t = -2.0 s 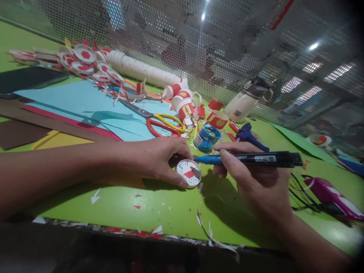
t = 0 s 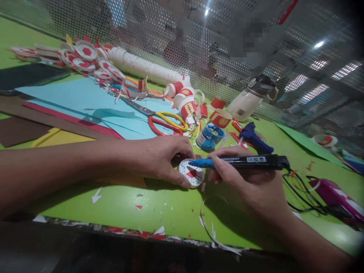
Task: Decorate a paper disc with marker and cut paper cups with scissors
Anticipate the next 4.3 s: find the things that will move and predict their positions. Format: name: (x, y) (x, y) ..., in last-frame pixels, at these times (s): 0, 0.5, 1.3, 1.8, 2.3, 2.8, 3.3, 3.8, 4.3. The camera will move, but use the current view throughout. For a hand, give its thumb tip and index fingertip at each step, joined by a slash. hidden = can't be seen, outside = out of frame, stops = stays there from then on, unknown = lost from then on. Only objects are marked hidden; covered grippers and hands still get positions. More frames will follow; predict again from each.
black marker with blue-painted tip: (239, 162) (232, 162) (240, 158) (235, 159) (232, 160) (232, 160) (233, 159) (268, 151) (273, 133)
right hand: (211, 161)/(210, 159) (207, 162)/(206, 160) (212, 154)/(213, 158) (209, 159)/(211, 160) (206, 161)/(210, 160) (204, 160)/(210, 165) (210, 156)/(215, 164) (242, 140)/(234, 135) (258, 127)/(248, 126)

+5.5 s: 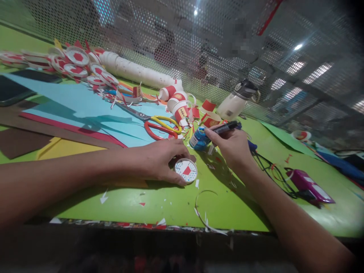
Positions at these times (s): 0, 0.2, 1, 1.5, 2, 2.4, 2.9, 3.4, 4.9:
black marker with blue-painted tip: (221, 130) (218, 131) (239, 152) (230, 153) (224, 155) (224, 156) (220, 159) (217, 159) (220, 158)
right hand: (206, 130)/(208, 131) (203, 132)/(204, 133) (220, 149)/(217, 144) (212, 150)/(213, 155) (206, 154)/(207, 159) (204, 154)/(205, 158) (201, 159)/(202, 159) (200, 159)/(200, 160) (202, 157)/(205, 159)

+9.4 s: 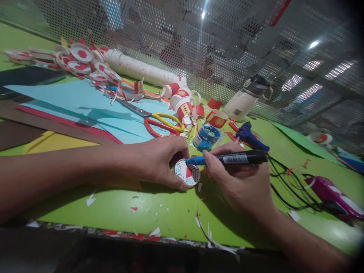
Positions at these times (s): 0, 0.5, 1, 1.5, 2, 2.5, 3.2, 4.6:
black marker with blue-painted tip: (227, 159) (229, 158) (231, 159) (230, 160) (228, 161) (227, 163) (230, 161) (237, 160)
right hand: (204, 154)/(209, 161) (208, 152)/(212, 161) (209, 152)/(211, 157) (206, 155)/(209, 160) (205, 158)/(207, 160) (201, 163)/(201, 165) (206, 158)/(207, 160) (211, 153)/(215, 158)

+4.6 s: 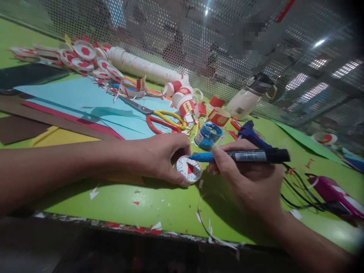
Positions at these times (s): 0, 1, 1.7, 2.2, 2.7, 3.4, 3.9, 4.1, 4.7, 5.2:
black marker with blue-painted tip: (239, 156) (227, 160) (225, 167) (242, 163) (235, 161) (229, 160) (228, 158) (246, 154) (234, 155) (229, 156)
right hand: (212, 150)/(216, 155) (202, 159)/(205, 159) (197, 166)/(202, 167) (211, 159)/(215, 161) (208, 158)/(210, 160) (202, 158)/(206, 161) (204, 156)/(207, 159) (215, 149)/(217, 154) (209, 152)/(213, 155) (205, 157)/(207, 160)

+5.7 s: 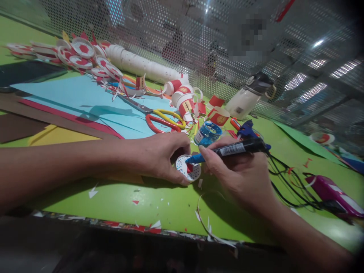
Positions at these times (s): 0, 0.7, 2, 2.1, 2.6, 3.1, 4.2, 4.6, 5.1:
white paper disc with red patch and blue dots: (188, 168) (188, 169) (193, 154) (191, 156) (187, 161) (184, 166) (185, 163) (187, 161) (188, 157)
black marker with blue-painted tip: (226, 151) (228, 151) (238, 129) (237, 128) (229, 132) hidden (231, 138) stops
left hand: (188, 182)/(185, 162) (188, 182)/(185, 161) (187, 167)/(201, 144) (185, 169)/(198, 145) (183, 178)/(201, 154) (178, 178)/(205, 157) (174, 172)/(203, 143) (178, 164)/(201, 142) (184, 150)/(193, 136)
right hand: (200, 151)/(207, 157) (207, 147)/(210, 156) (225, 131)/(231, 114) (225, 132)/(230, 115) (225, 129)/(225, 119) unknown

